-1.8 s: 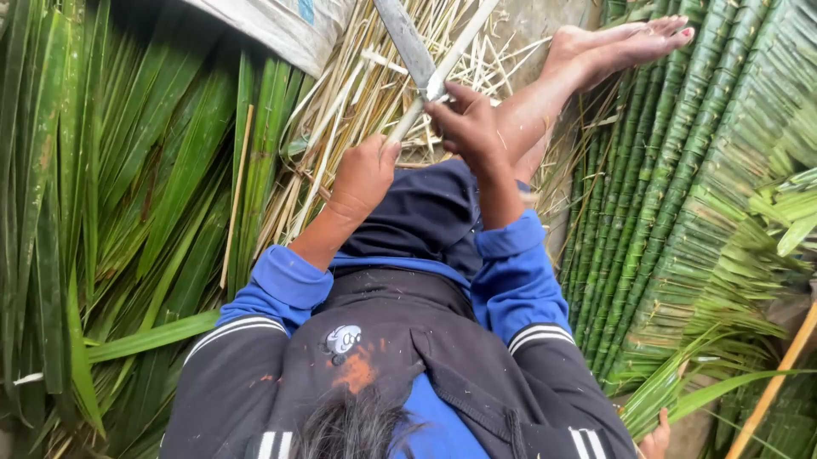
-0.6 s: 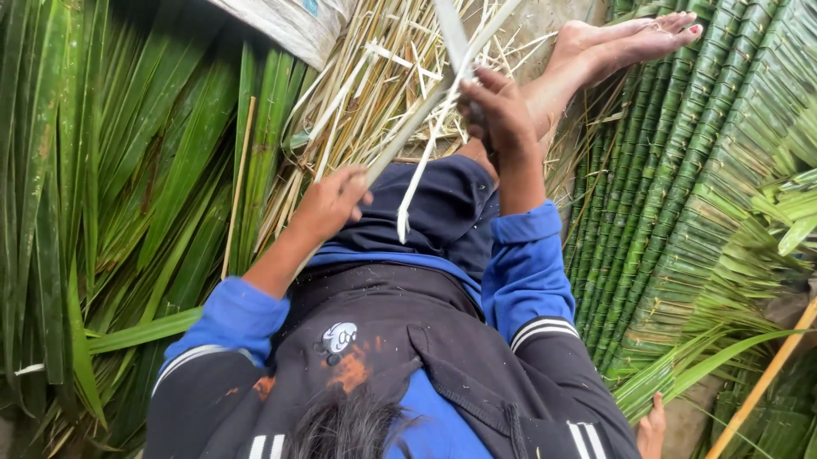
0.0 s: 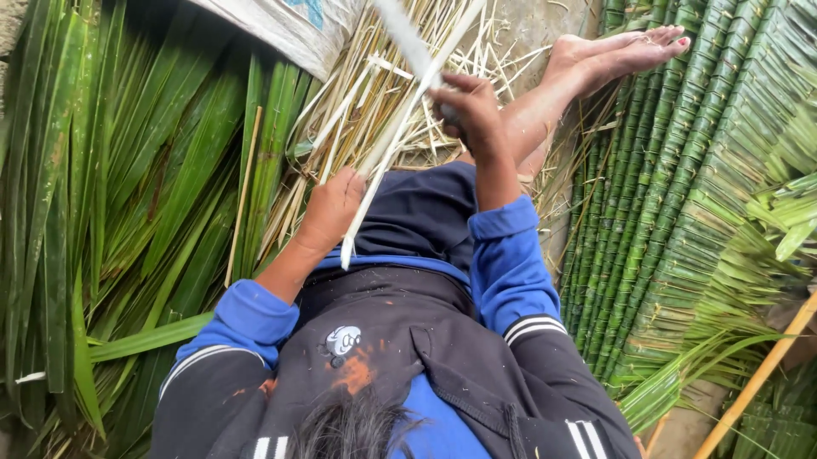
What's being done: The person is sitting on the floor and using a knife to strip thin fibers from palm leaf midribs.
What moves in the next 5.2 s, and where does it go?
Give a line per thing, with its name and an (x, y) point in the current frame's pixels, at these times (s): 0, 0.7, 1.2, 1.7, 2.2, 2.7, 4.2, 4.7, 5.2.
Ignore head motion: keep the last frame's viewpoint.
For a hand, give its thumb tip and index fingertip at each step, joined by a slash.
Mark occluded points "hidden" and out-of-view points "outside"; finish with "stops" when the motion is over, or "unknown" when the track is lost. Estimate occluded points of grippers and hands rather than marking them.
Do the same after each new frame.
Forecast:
long knife with wooden handle: (430, 77) (455, 19) (465, 7) (408, 73) (405, 91) (488, 24) (488, 108) (471, 126) (450, 170)
long green palm midrib: (388, 138) (364, 160) (368, 149) (362, 157) (393, 122) (390, 150) (346, 108) (371, 114) (372, 106)
left hand: (360, 181)/(355, 193) (301, 249)/(301, 258) (254, 310)/(259, 310) (304, 211)/(311, 194) (379, 130)/(391, 140) (362, 192)/(369, 200) (334, 151)/(323, 135) (356, 142)/(362, 149) (363, 135)/(361, 135)
right hand: (433, 93)/(437, 73) (456, 24)/(464, 9) (467, 10)/(466, 14) (412, 82)/(410, 74) (414, 105)/(418, 96) (494, 34)/(487, 23) (490, 111)/(473, 111) (455, 129)/(453, 147) (454, 184)/(457, 163)

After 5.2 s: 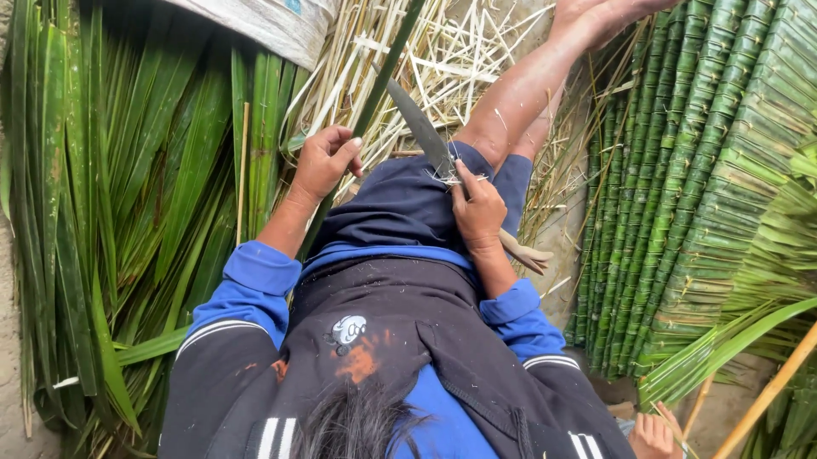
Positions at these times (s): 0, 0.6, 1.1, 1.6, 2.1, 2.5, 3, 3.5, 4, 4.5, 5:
long knife with wooden handle: (449, 172) (459, 177) (459, 180) (457, 187) (458, 182) (493, 155) (512, 36) (466, 52) (467, 57) (471, 60) (472, 62)
long green palm midrib: (368, 112) (385, 117) (381, 119) (361, 115) (352, 95) (372, 105) (388, 123) (411, 121) (413, 121) (414, 123) (419, 125)
left hand: (360, 142)/(359, 142) (377, 153)/(372, 150) (375, 156)/(366, 151) (347, 156)/(349, 137) (333, 120)/(347, 136) (354, 142)/(358, 149) (356, 199)/(359, 206) (364, 217)/(367, 220) stops
right hand: (456, 185)/(457, 163) (462, 185)/(464, 172) (468, 166)/(470, 163) (494, 55)/(558, 4) (456, 199)/(468, 173) (503, 160)/(496, 158) (523, 4)/outside (489, 5)/(479, 1) outside/(474, 1) outside/(476, 5) (479, 0)/(477, 9)

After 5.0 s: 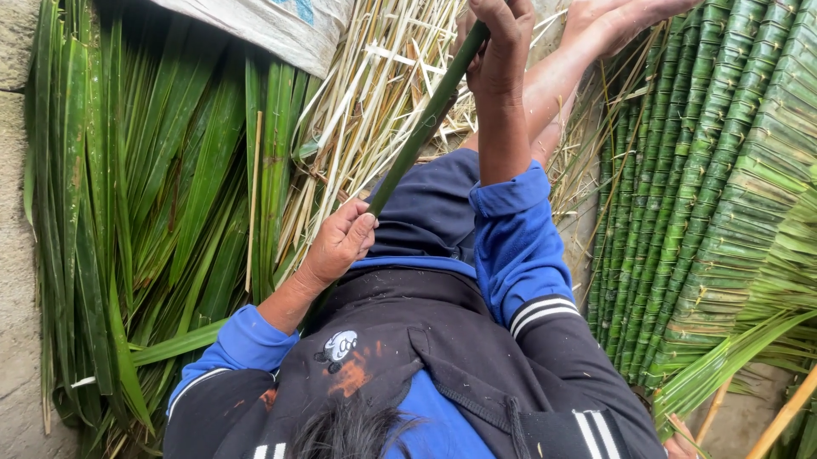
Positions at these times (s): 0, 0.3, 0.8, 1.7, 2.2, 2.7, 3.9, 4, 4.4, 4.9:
long knife with wooden handle: (474, 61) (478, 58) (486, 57) (485, 69) (482, 58) (450, 73) (511, 69) (511, 59) (501, 84) (482, 99)
long green palm midrib: (423, 125) (423, 125) (424, 130) (426, 126) (420, 121) (412, 120) (440, 122) (437, 119) (439, 123) (434, 132)
left hand: (372, 217)/(374, 225) (372, 218)/(374, 225) (373, 218)/(372, 227) (383, 201)/(381, 211) (391, 181)/(389, 192) (393, 159)/(394, 169) (392, 186)/(400, 194) (393, 181)/(400, 190) (404, 168)/(411, 180) (407, 164)/(414, 176)
right hand: (482, 0)/(480, 9) (481, 3)/(481, 7) (484, 10)/(484, 24) (512, 21)/(489, 56) (478, 39)/(471, 54) (445, 72)/(439, 83) (550, 12)/(503, 52) (534, 15)/(504, 41) (522, 44)/(488, 79) (499, 75)/(471, 99)

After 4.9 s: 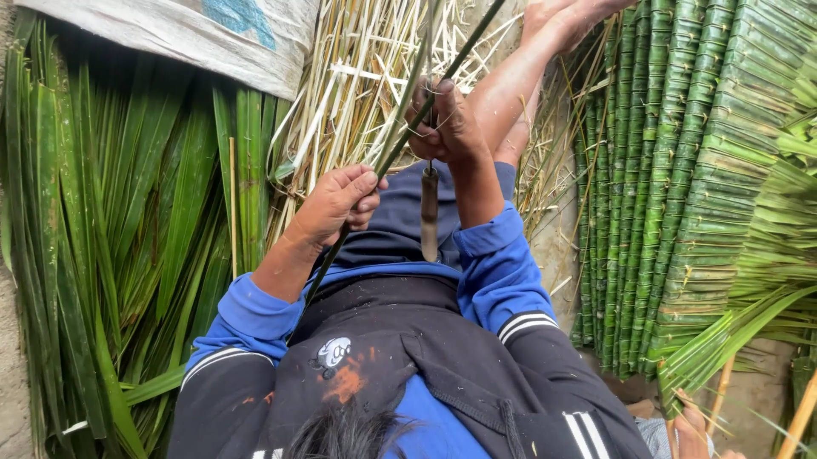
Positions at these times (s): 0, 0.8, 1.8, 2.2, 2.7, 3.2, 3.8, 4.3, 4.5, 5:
long knife with wooden handle: (430, 108) (458, 62) (450, 80) (432, 98) (460, 63) (455, 80) (436, 100) (426, 89) (435, 101) (463, 75)
long green palm midrib: (396, 143) (402, 130) (405, 128) (401, 135) (403, 133) (397, 135) (397, 132) (398, 113) (402, 118) (406, 130)
left hand: (373, 176)/(381, 187) (364, 193)/(370, 207) (379, 173)/(384, 187) (382, 163)/(388, 179) (362, 196)/(371, 211) (376, 173)/(381, 189) (385, 153)/(392, 171) (393, 132)/(401, 150) (397, 136)/(406, 153) (368, 183)/(376, 198)
right hand: (448, 84)/(426, 109) (465, 31)/(457, 48) (461, 63)/(445, 79) (449, 79)/(428, 105) (486, 19)/(460, 49) (489, 36)/(452, 68) (463, 70)/(430, 98) (435, 77)/(424, 99) (449, 75)/(422, 112) (484, 42)/(460, 61)

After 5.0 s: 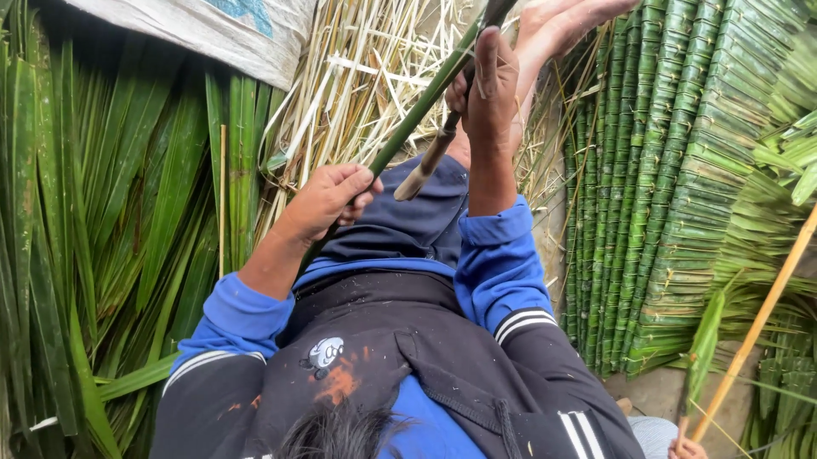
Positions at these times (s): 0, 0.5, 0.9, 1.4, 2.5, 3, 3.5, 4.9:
long knife with wooden handle: (472, 69) (487, 80) (468, 94) (444, 90) (524, 22) (514, 28) (480, 65) (481, 37)
long green palm midrib: (411, 122) (429, 125) (427, 120) (417, 115) (436, 90) (465, 56) (464, 52) (447, 48)
left hand: (370, 175)/(377, 190) (393, 168)/(399, 185) (400, 148)/(404, 169) (401, 131)/(406, 151) (412, 116)/(412, 137) (451, 69)/(450, 92) (459, 62)/(457, 86) (434, 69)/(438, 92)
right hand: (496, 36)/(469, 55) (538, 34)/(489, 70) (499, 56)/(465, 87) (443, 81)/(437, 97) outside outside/(518, 9) (513, 5)/(625, 3) outside/(486, 20)

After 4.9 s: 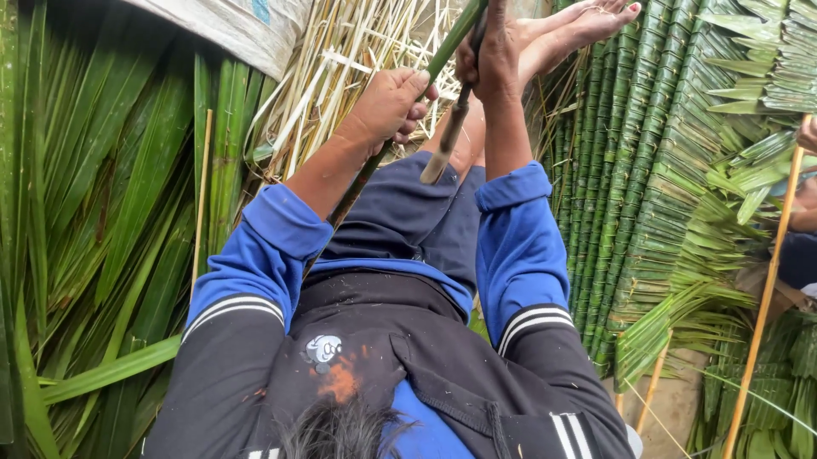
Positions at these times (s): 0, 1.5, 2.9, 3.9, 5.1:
long knife with wooden handle: (475, 48) (506, 8) (489, 30) (459, 84) (429, 97)
long green palm midrib: (442, 56) (440, 48) (451, 43) (447, 61) (418, 75)
left hand: (428, 76)/(431, 99) (353, 191)/(341, 190) (416, 125)/(402, 143) (438, 96)/(421, 118) (411, 132)/(399, 109)
right hand: outside/(480, 33) outside outside/(493, 25) (480, 36)/(457, 82) (442, 57)/(426, 96)

